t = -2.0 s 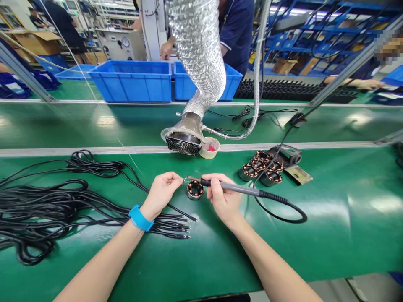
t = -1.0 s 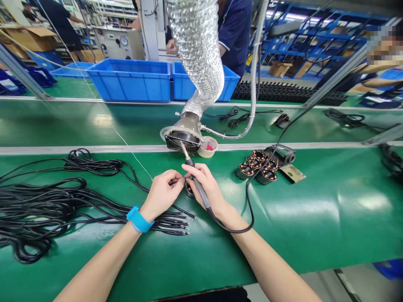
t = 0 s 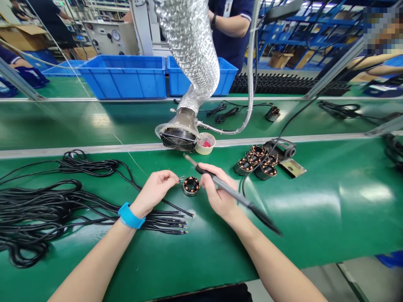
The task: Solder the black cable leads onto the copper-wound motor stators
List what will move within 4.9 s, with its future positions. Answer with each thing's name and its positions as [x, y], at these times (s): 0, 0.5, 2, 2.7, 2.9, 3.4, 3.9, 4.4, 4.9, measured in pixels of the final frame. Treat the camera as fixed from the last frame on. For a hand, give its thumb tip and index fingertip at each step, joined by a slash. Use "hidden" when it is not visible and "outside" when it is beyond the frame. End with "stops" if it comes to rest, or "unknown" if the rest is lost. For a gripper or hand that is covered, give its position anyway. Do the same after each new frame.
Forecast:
grey soldering iron: [227, 187] [228, 189] [196, 186] [196, 190] [195, 191] [198, 188] [231, 197] [228, 203] [234, 197]
left hand: [180, 178]/[179, 184] [180, 177]/[179, 184] [181, 177]/[179, 185] [182, 184]/[179, 189] [183, 181]/[180, 188] [181, 181]/[176, 189] stops
right hand: [204, 176]/[198, 167] [204, 179]/[195, 181] [188, 180]/[180, 167] [188, 184]/[181, 172] [188, 187]/[179, 175] [189, 184]/[184, 170] [206, 182]/[198, 182] [203, 188]/[195, 193] [211, 184]/[202, 187]

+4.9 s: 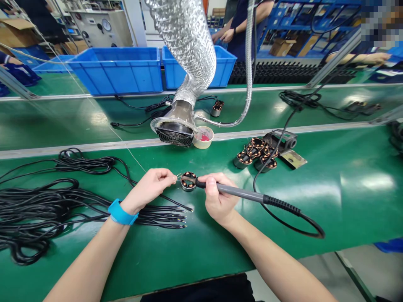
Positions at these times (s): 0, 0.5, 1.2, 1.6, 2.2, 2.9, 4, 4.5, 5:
grey soldering iron: [232, 190] [232, 191] [190, 184] [194, 180] [197, 181] [194, 179] [263, 174] [240, 180] [218, 190]
copper-wound motor stator: [188, 181] [188, 181] [185, 181] [187, 179] [191, 179] [188, 178] [176, 155] stops
copper-wound motor stator: [242, 159] [242, 159] [242, 159] [242, 159] [242, 159] [242, 159] [248, 152] [227, 168] [203, 180]
left hand: [180, 177]/[174, 186] [180, 177]/[175, 186] [179, 171]/[173, 182] [176, 169]/[168, 180] [184, 179]/[174, 184] [181, 172]/[179, 176] [168, 147]/[166, 151] [186, 189]/[183, 193] [183, 175]/[183, 183]
right hand: [209, 178]/[199, 181] [208, 178]/[198, 180] [181, 184]/[177, 168] [184, 185]/[178, 165] [188, 188]/[182, 167] [187, 187]/[180, 165] [260, 167]/[254, 157] [235, 177]/[227, 168] [204, 192]/[205, 178]

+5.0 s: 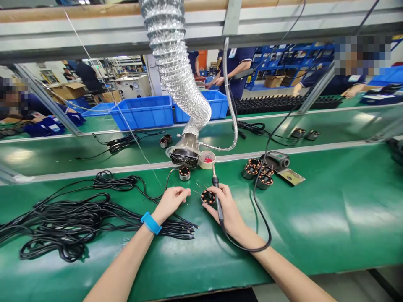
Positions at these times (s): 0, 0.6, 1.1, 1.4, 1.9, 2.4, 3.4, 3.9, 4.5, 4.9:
grey soldering iron: [219, 201] [205, 201] [209, 201] [209, 201] [210, 202] [210, 202] [209, 201] [211, 198] [215, 200] [201, 199]
copper-wound motor stator: [208, 197] [197, 195] [196, 199] [194, 199] [193, 200] [193, 201] [193, 200] [195, 197] [198, 197] hidden
black cable: [179, 217] [179, 217] [179, 217] [179, 217] [179, 217] [179, 217] [179, 217] [180, 216] [176, 201] [175, 197]
left hand: [190, 189]/[190, 197] [186, 183]/[187, 189] [191, 188]/[186, 197] [190, 183]/[190, 188] [193, 193]/[188, 199] [199, 191]/[193, 197] [188, 181]/[188, 192] [187, 220]/[183, 220] [180, 201]/[183, 201] [185, 197]/[179, 212]
right hand: [207, 203]/[207, 191] [195, 202]/[194, 190] [199, 204]/[198, 192] [199, 205]/[197, 192] [202, 208]/[199, 194] [202, 210]/[199, 194] [199, 206]/[198, 193] [201, 202]/[201, 190] [202, 202]/[202, 191] [190, 199]/[190, 189]

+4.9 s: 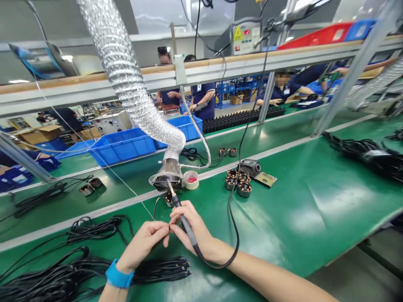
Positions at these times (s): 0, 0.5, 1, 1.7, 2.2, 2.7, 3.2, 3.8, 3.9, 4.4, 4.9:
grey soldering iron: [186, 224] [191, 227] [189, 230] [187, 238] [192, 230] [190, 226] [208, 214] stops
black cable: [160, 230] [165, 226] [167, 227] [168, 229] [168, 230] [166, 228] [165, 222] stops
left hand: [171, 226]/[167, 245] [176, 224]/[173, 229] [178, 224]/[173, 229] [184, 244]/[184, 241] [182, 233]/[176, 242] [177, 225]/[173, 233] [174, 216]/[172, 221] stops
right hand: [176, 227]/[173, 217] [181, 229]/[180, 219] [176, 239]/[177, 220] [178, 240]/[172, 231] [184, 234]/[180, 221] [180, 225]/[177, 218] [194, 205]/[187, 208] [194, 207]/[187, 218] [194, 207]/[188, 217] stops

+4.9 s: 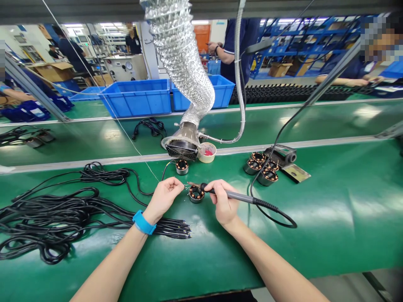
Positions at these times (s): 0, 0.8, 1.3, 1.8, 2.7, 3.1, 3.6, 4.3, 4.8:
grey soldering iron: [232, 195] [204, 195] [196, 195] [201, 198] [231, 203] [238, 200] [238, 201] [198, 199] [199, 202]
left hand: [185, 185]/[183, 190] [184, 186]/[184, 190] [187, 187]/[185, 194] [188, 188]/[183, 194] [188, 188]/[184, 194] [187, 188]/[183, 195] [187, 188]/[183, 195] [188, 188]/[185, 194] [189, 192]/[185, 198]
right hand: [216, 182]/[205, 190] [194, 185]/[186, 178] [190, 189]/[179, 181] [193, 191]/[184, 183] [213, 192]/[203, 201] [221, 188]/[210, 197] [220, 188]/[209, 197] [189, 193]/[181, 182] [193, 196]/[182, 187]

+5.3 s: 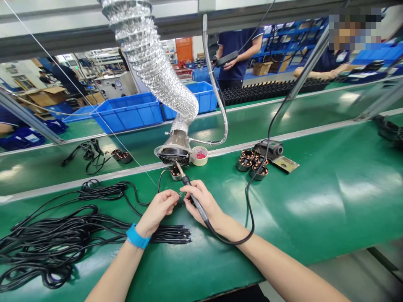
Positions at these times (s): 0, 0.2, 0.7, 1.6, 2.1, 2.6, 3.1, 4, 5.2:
grey soldering iron: [196, 201] [201, 198] [208, 197] [224, 218] [230, 213] [231, 213] [227, 218] [227, 219] [232, 216]
copper-wound motor stator: hidden [191, 197] [191, 197] [191, 197] [191, 197] [191, 197] [191, 197] [191, 197] [179, 183]
black cable: [173, 199] [173, 198] [174, 201] [175, 201] [175, 201] [175, 201] [172, 198] [170, 197] [162, 187]
left hand: [182, 193]/[177, 202] [181, 194]/[177, 202] [184, 196]/[180, 204] [184, 197]/[181, 205] [184, 198]/[180, 206] [183, 197]/[180, 205] [183, 198]/[179, 200] [179, 190]/[175, 199] [180, 188]/[176, 185]
right hand: [188, 200]/[180, 190] [192, 193]/[187, 184] [197, 188]/[194, 183] [205, 203]/[198, 216] [212, 197]/[203, 212] [213, 198]/[204, 211] [212, 201]/[202, 208] [211, 201]/[201, 208] [219, 196]/[210, 195]

